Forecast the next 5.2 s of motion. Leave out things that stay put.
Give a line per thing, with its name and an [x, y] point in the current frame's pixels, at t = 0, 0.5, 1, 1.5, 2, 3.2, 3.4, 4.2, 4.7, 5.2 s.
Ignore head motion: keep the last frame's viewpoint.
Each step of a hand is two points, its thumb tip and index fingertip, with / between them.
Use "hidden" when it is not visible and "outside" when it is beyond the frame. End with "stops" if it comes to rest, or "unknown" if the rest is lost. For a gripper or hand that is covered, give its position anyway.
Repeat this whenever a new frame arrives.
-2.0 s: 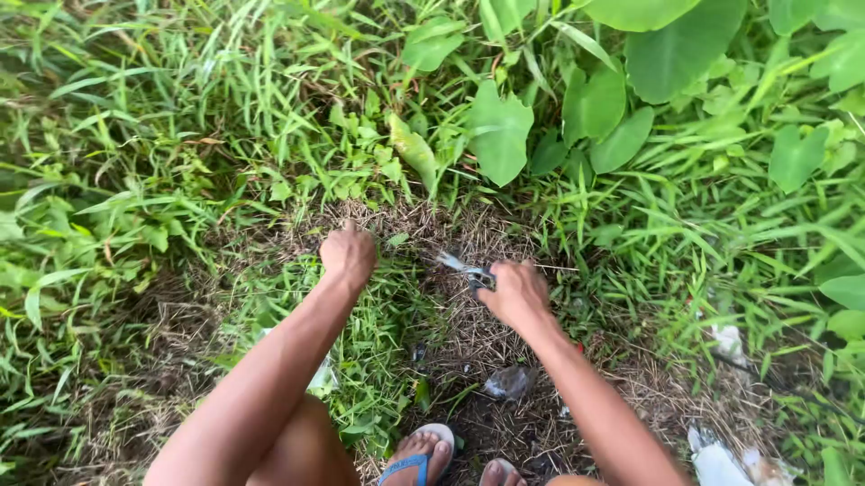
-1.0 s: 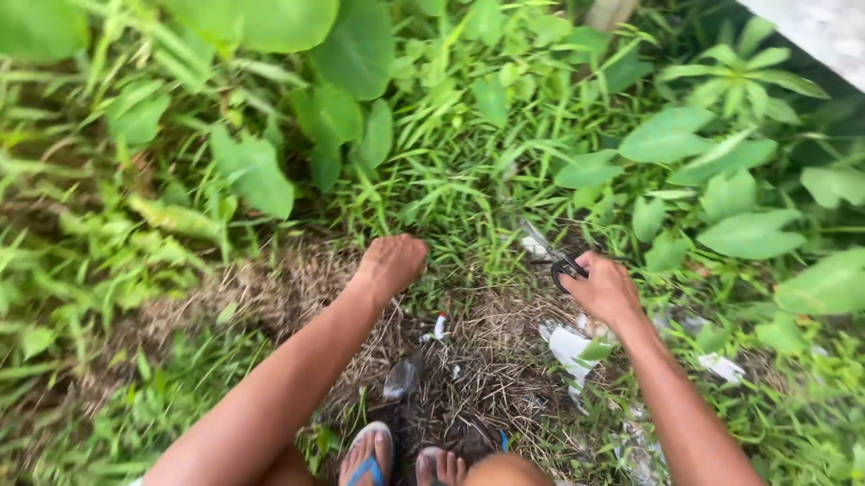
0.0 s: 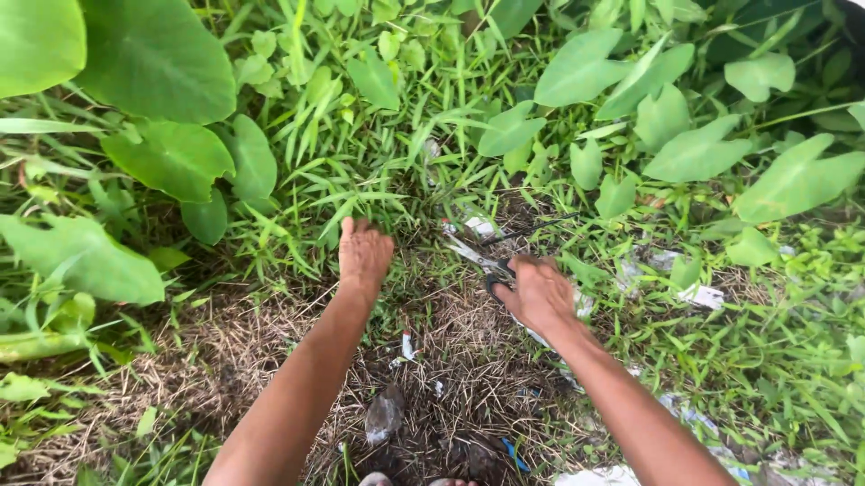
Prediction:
black-handled metal scissors: [487, 265] [420, 254] [447, 265] [540, 284] [544, 283] [458, 253] [470, 245] [436, 235] [432, 253] [186, 421]
handful of grass clippings: hidden [366, 242] [367, 234] [447, 213] [472, 211] [415, 216] [397, 215] [389, 215] [342, 246] [105, 455]
left hand: [366, 258]/[372, 251] [350, 249]/[354, 253] [359, 247]/[354, 238] [448, 232]/[452, 223] [471, 231]/[475, 239] [425, 216]/[411, 217] [406, 217]/[393, 217] [399, 216]/[389, 219] [346, 242]/[339, 243] [92, 466]/[88, 466]
right hand: [499, 293]/[517, 270] [446, 266]/[444, 244] [467, 284]/[475, 258] [542, 305]/[565, 291] [551, 307]/[577, 295] [463, 272]/[479, 259] [480, 274]/[488, 266] [455, 257]/[463, 231] [445, 280]/[465, 264] [205, 435]/[215, 404]

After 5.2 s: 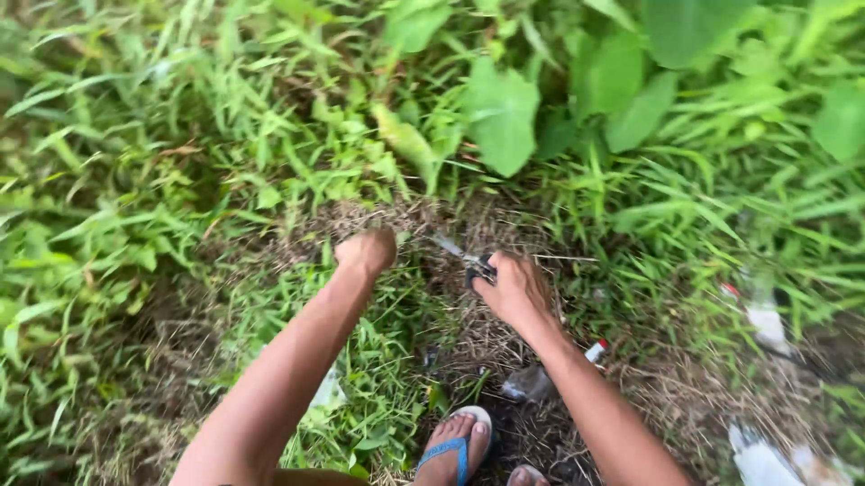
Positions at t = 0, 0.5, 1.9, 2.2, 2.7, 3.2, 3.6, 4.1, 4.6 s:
black-handled metal scissors: [470, 262] [517, 274] [579, 245] [555, 239] [541, 235] [524, 237] [489, 237] [455, 254] [404, 304]
handful of grass clippings: hidden hidden [538, 220] [514, 219] [512, 220] [477, 219] [458, 226] [428, 247] [351, 284]
left hand: [386, 243]/[379, 242] [457, 269]/[445, 252] [524, 225]/[528, 215] [500, 223]/[498, 225] [512, 228]/[504, 224] [477, 219]/[468, 219] [462, 222]/[443, 231] [413, 240]/[408, 251] [346, 285]/[329, 298]
right hand: [476, 281]/[492, 266] [519, 294]/[536, 282] [587, 273]/[606, 249] [582, 262]/[584, 246] [544, 264]/[571, 242] [533, 267]/[554, 231] [513, 257]/[524, 243] [482, 268]/[486, 266] [423, 330]/[439, 301]

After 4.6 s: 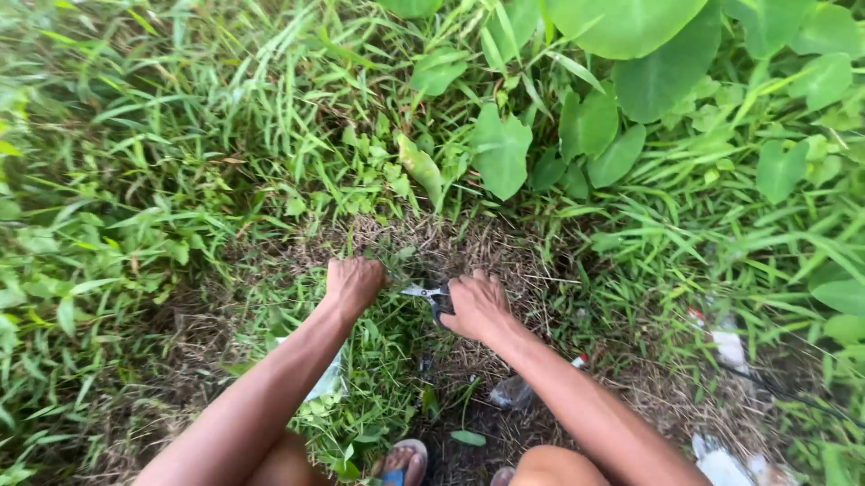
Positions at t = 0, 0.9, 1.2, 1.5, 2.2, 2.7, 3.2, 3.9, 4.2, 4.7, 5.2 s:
black-handled metal scissors: [431, 294] [598, 296] [559, 269] [521, 250] [446, 262] [499, 312] [659, 347] [782, 386] outside outside [736, 430]
left hand: [382, 275]/[365, 282] [511, 247]/[536, 242] [507, 218]/[514, 219] [497, 217]/[499, 218] [368, 235]/[363, 237] [432, 273]/[418, 268] [517, 277]/[492, 283] [624, 310]/[614, 304] [697, 347]/[723, 361] [727, 364]/[727, 371] [712, 356]/[716, 364]
right hand: [444, 320]/[463, 298] [601, 324]/[632, 305] [562, 295]/[592, 276] [528, 274]/[550, 266] [457, 289]/[475, 268] [508, 334]/[519, 328] [664, 374]/[689, 351] [790, 427]/[800, 397] outside outside [739, 461]/[753, 444]

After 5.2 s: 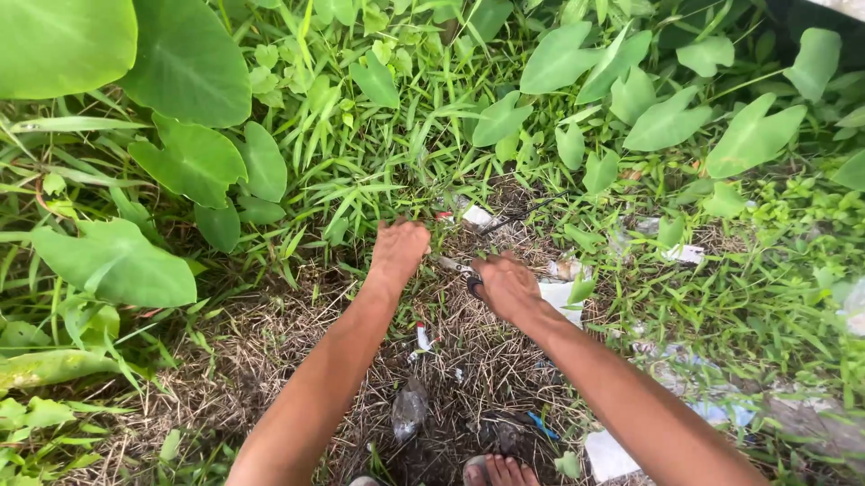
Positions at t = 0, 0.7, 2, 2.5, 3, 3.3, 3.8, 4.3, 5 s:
black-handled metal scissors: [465, 271] [528, 281] [496, 266] [483, 266] [501, 286] [490, 288] [486, 288] [485, 287] [517, 283]
handful of grass and weed clippings: [426, 235] [468, 220] [469, 223] [465, 223] [451, 224] [442, 217] [457, 248] [468, 225] [484, 229]
left hand: [412, 244]/[419, 245] [480, 237]/[471, 211] [473, 237]/[472, 234] [466, 233]/[469, 225] [460, 231]/[454, 218] [454, 224]/[443, 226] [466, 260]/[451, 259] [457, 234]/[463, 243] [495, 233]/[483, 223]
right hand: [483, 286]/[478, 268] [533, 300]/[542, 280] [496, 275]/[501, 255] [488, 273]/[493, 256] [500, 297]/[508, 279] [494, 301]/[500, 285] [494, 305]/[502, 288] [497, 299]/[493, 287] [518, 301]/[527, 281]

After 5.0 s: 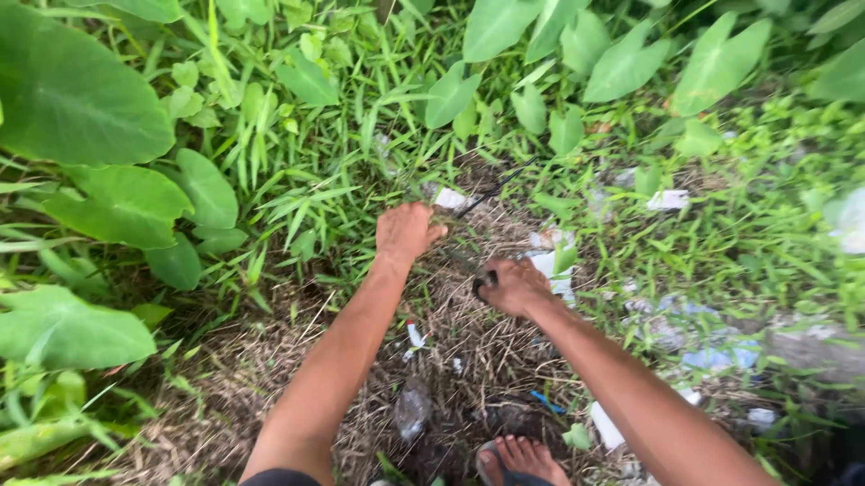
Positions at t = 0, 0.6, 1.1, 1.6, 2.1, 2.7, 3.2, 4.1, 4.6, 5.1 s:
black-handled metal scissors: [477, 271] [465, 271] [451, 261] [441, 257] [432, 254] [385, 234] [369, 240] [365, 243] [330, 250] [303, 278]
handful of grass and weed clippings: [431, 221] [427, 218] [344, 215] [385, 238] [366, 226] [335, 232] [327, 238] [273, 242] [269, 254] [226, 297]
left hand: [443, 224]/[430, 215] [434, 228]/[437, 228] [346, 227]/[341, 216] [396, 252]/[387, 232] [363, 226]/[366, 227] [340, 233]/[326, 228] [337, 240]/[320, 231] [276, 240]/[264, 240] [271, 252]/[257, 257] [226, 294]/[210, 301]
right hand: [479, 290]/[488, 267] [467, 289]/[472, 266] [459, 280]/[461, 258] [459, 276]/[458, 253] [449, 275]/[444, 247] [407, 247]/[399, 245] [389, 255]/[385, 231] [384, 269]/[383, 237] [362, 248]/[347, 240] [330, 276]/[313, 262]

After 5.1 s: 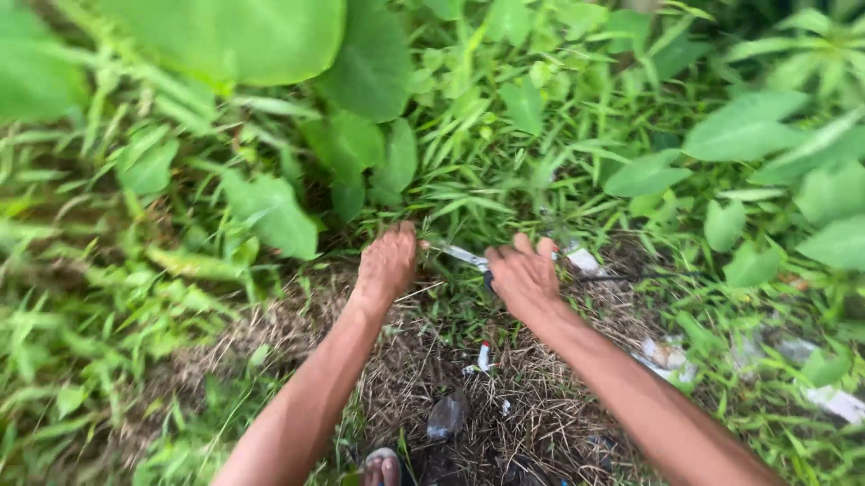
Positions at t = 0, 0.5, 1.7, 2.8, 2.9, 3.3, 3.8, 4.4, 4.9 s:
black-handled metal scissors: [480, 262] [303, 347] [403, 304] [341, 306] [341, 301] [316, 298] [327, 333] [308, 295] [327, 286]
handful of grass and weed clippings: [418, 242] [212, 384] hidden hidden hidden hidden hidden hidden hidden
left hand: [421, 240]/[405, 238] [218, 387]/[189, 386] [305, 315]/[303, 313] [259, 315]/[267, 283] [267, 295]/[273, 264] [268, 314]/[278, 306] [248, 364]/[234, 352] [268, 301]/[270, 310] [248, 281]/[252, 294]
right hand: [503, 274]/[496, 254] [325, 365]/[324, 331] [423, 327]/[416, 294] [361, 316]/[352, 294] [363, 318]/[354, 293] [347, 300]/[333, 290] [352, 348]/[340, 320] [340, 301]/[322, 288] [351, 302]/[344, 277]

